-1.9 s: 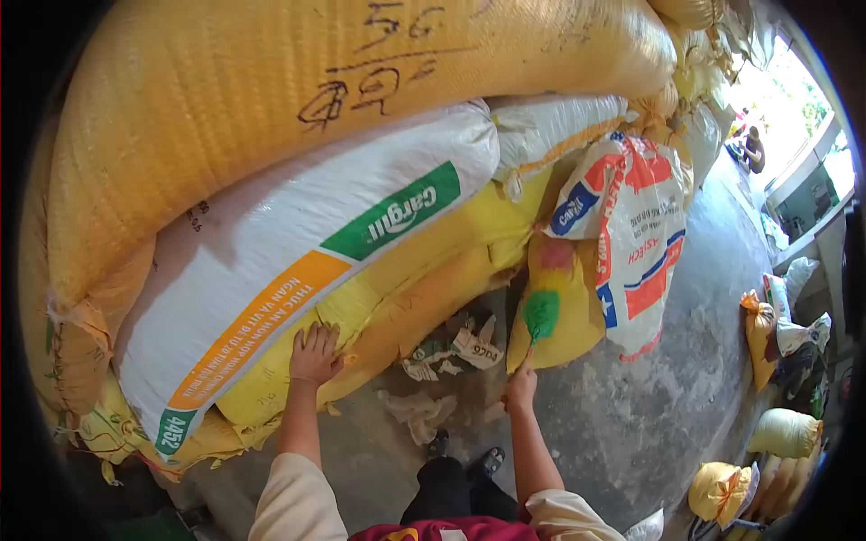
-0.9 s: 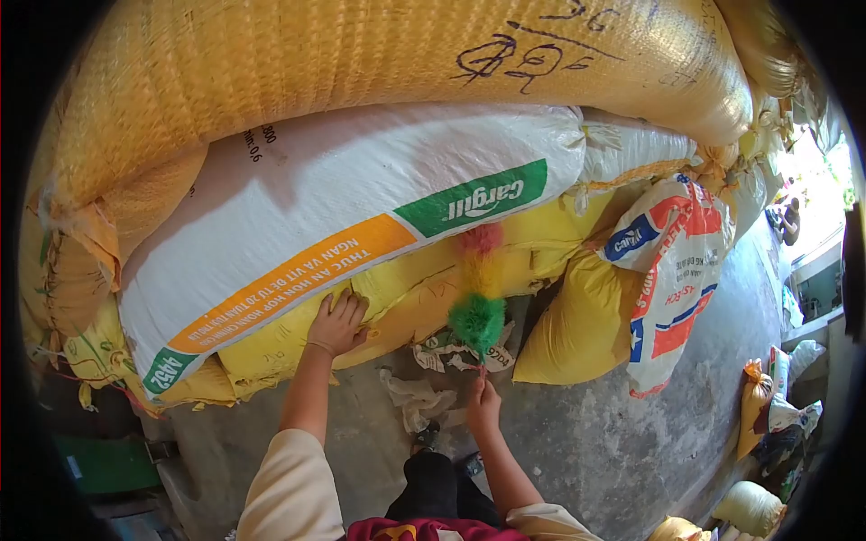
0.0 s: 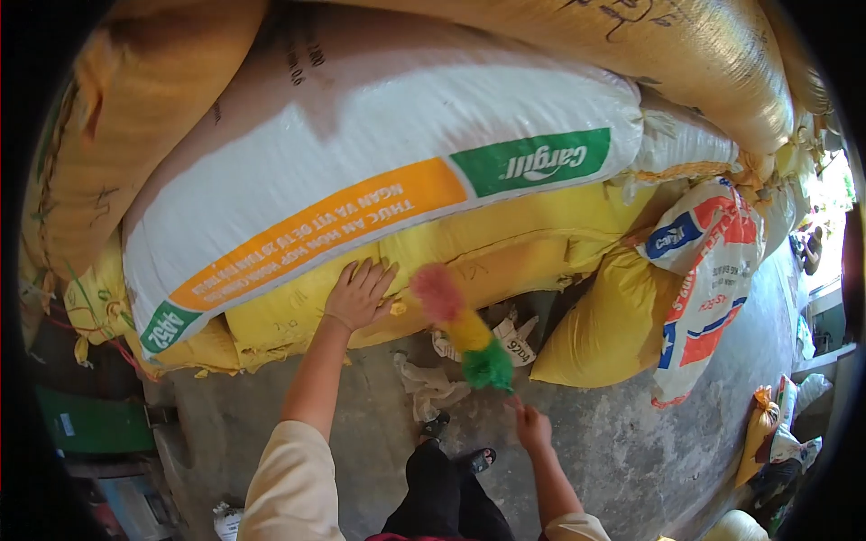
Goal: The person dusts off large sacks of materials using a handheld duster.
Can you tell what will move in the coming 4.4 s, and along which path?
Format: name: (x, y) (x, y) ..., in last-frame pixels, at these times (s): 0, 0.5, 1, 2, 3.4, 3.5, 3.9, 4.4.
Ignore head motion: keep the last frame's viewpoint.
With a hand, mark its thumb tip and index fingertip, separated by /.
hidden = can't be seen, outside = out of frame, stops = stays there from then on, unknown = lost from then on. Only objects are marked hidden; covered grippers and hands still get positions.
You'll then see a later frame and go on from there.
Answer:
pink, yellow and green feather duster: (470, 335) (457, 303) (425, 329) (561, 296) (575, 336) (526, 337) (562, 294) (559, 307)
left hand: (390, 299)/(391, 271) (344, 296)/(344, 266) (345, 300)/(341, 267) (358, 300)/(355, 265) (356, 298)/(353, 263) (357, 298)/(354, 262) (351, 299)/(351, 264) (346, 302)/(349, 265)
right hand: (519, 408)/(522, 416) (494, 383)/(498, 383) (491, 397)/(497, 401) (553, 369)/(551, 375) (568, 399)/(566, 400) (539, 406)/(539, 407) (541, 364)/(536, 368) (523, 377)/(520, 381)

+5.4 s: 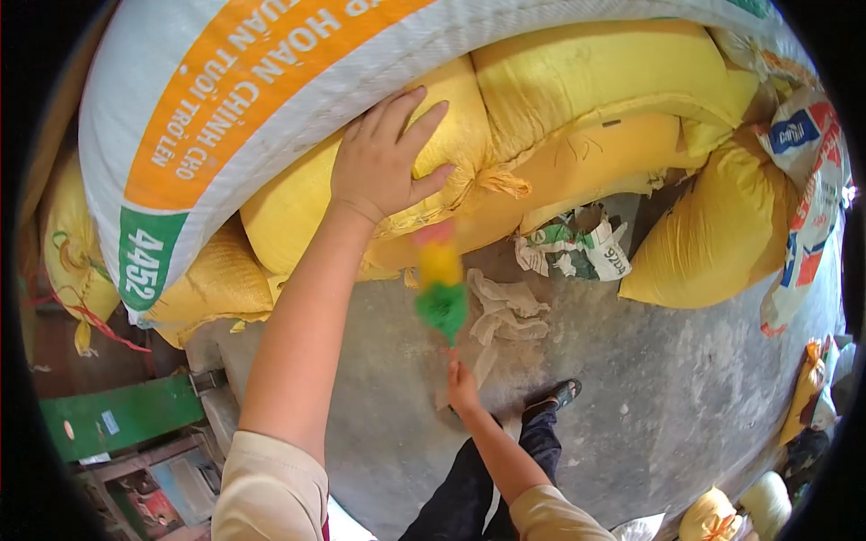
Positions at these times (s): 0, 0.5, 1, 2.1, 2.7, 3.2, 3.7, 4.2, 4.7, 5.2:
pink, yellow and green feather duster: (440, 277) (548, 269) (406, 315) (367, 317) (384, 306) (407, 314) (452, 312) (581, 266) (514, 264) (616, 231)
right hand: (451, 363)/(449, 364) (513, 357)/(513, 348) (447, 396)/(452, 403) (437, 369)/(448, 378) (436, 370)/(445, 381) (446, 380)/(452, 384) (473, 369)/(478, 379) (557, 336)/(548, 344) (553, 328)/(551, 335) (650, 289)/(651, 296)

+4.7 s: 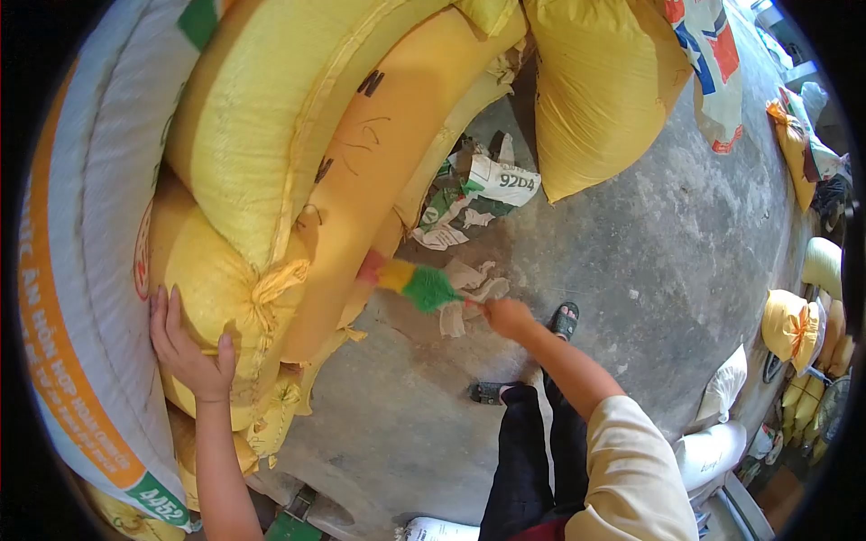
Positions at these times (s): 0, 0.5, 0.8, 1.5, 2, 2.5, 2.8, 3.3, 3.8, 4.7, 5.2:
pink, yellow and green feather duster: (403, 279) (486, 163) (487, 140) (513, 112) (595, 174) (663, 225) (679, 162) (681, 196) (786, 228) (783, 410) (709, 525)
left hand: (224, 329)/(171, 289) (225, 326)/(170, 288) (225, 323)/(169, 288) (226, 323)/(168, 286) (237, 321)/(171, 278) (277, 245)/(222, 232) (611, 78)/(581, 45) (657, 34)/(632, 34) (721, 37)/(708, 35) (806, 225)/(803, 225) (779, 408)/(777, 401)
right hand: (482, 309)/(488, 313) (562, 191)/(569, 196) (561, 186)/(565, 194) (550, 184)/(549, 198) (615, 261)/(608, 276) (664, 286)/(660, 300) (678, 215)/(669, 224) (682, 227)/(672, 239) (785, 278)/(780, 288) (761, 431)/(751, 432) (691, 529)/(684, 526)

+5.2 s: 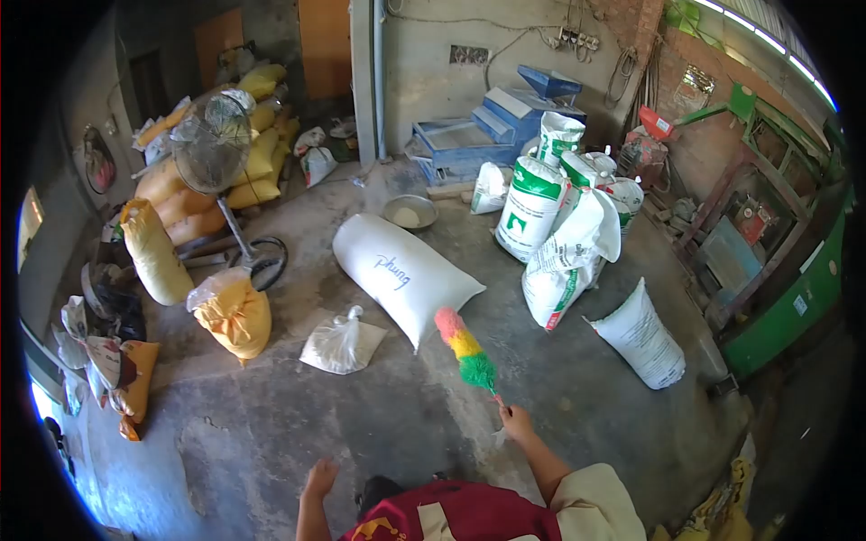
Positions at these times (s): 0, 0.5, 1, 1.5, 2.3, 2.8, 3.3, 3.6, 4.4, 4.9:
pink, yellow and green feather duster: (467, 349) (491, 303) (499, 229) (550, 166) (574, 151) (560, 159) (563, 158) (573, 165) (596, 160) (597, 163)
left hand: (336, 467)/(331, 463) (352, 406)/(341, 410) (426, 242)/(413, 240) (502, 231)/(490, 231) (533, 172)/(520, 166) (544, 169)/(523, 158) (544, 169)/(525, 160) (544, 169)/(525, 158) (544, 174)/(527, 172) (549, 164)/(532, 162)
right hand: (500, 409)/(505, 414) (523, 344)/(526, 352) (533, 258)/(535, 265) (569, 188)/(570, 194) (585, 172)/(584, 177) (577, 167)/(578, 172) (579, 165)/(579, 170) (588, 174)/(588, 178) stops

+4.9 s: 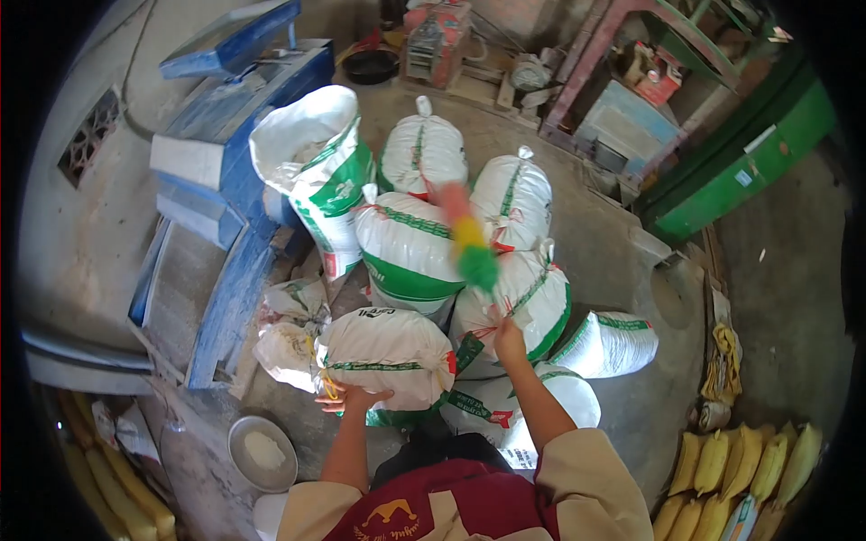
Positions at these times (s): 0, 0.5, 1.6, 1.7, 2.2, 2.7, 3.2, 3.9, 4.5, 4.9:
pink, yellow and green feather duster: (468, 239) (516, 319) (607, 333) (591, 308) (518, 323) (574, 283) (512, 302) (553, 327) (605, 301) (577, 295)
left hand: (398, 395)/(345, 383) (396, 397)/(338, 381) (453, 403)/(411, 355) (451, 401)/(409, 354) unknown
right hand: (501, 321)/(499, 326) (556, 383)/(556, 390) (589, 388)/(583, 394) (589, 386)/(582, 392) (577, 374)/(578, 377) (596, 347)/(593, 358) (570, 364)/(572, 371) (598, 389)/(600, 398) (616, 346)/(609, 360) (609, 344)/(605, 352)

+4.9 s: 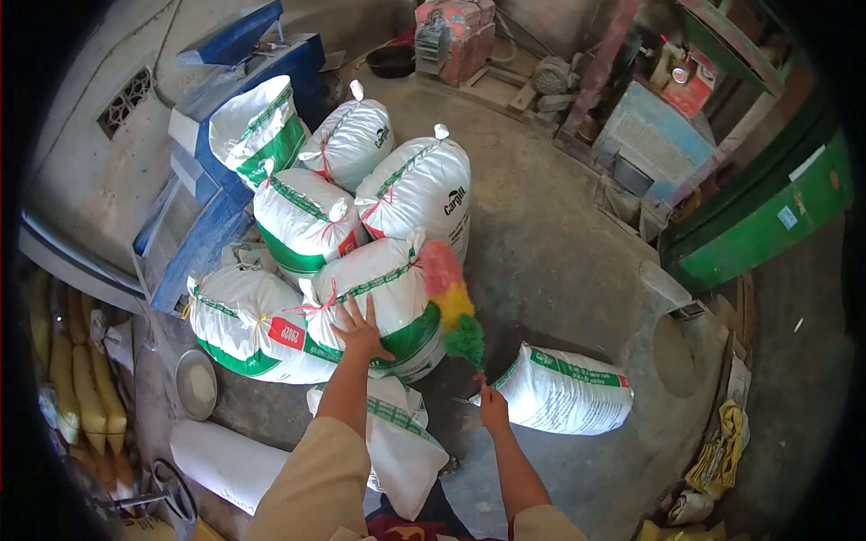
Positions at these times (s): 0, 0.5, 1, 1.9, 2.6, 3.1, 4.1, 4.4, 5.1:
pink, yellow and green feather duster: (456, 308) (479, 323) (424, 189) (481, 199) (479, 272) (450, 250) (481, 298) (480, 281) (465, 303)
right hand: (485, 387)/(482, 396) (496, 373)/(494, 395) (487, 234)/(494, 245) (485, 269)/(479, 279) (469, 299)/(466, 304) (462, 302)/(460, 311) (490, 337)/(491, 345) (509, 338)/(507, 347) (500, 340)/(499, 339)

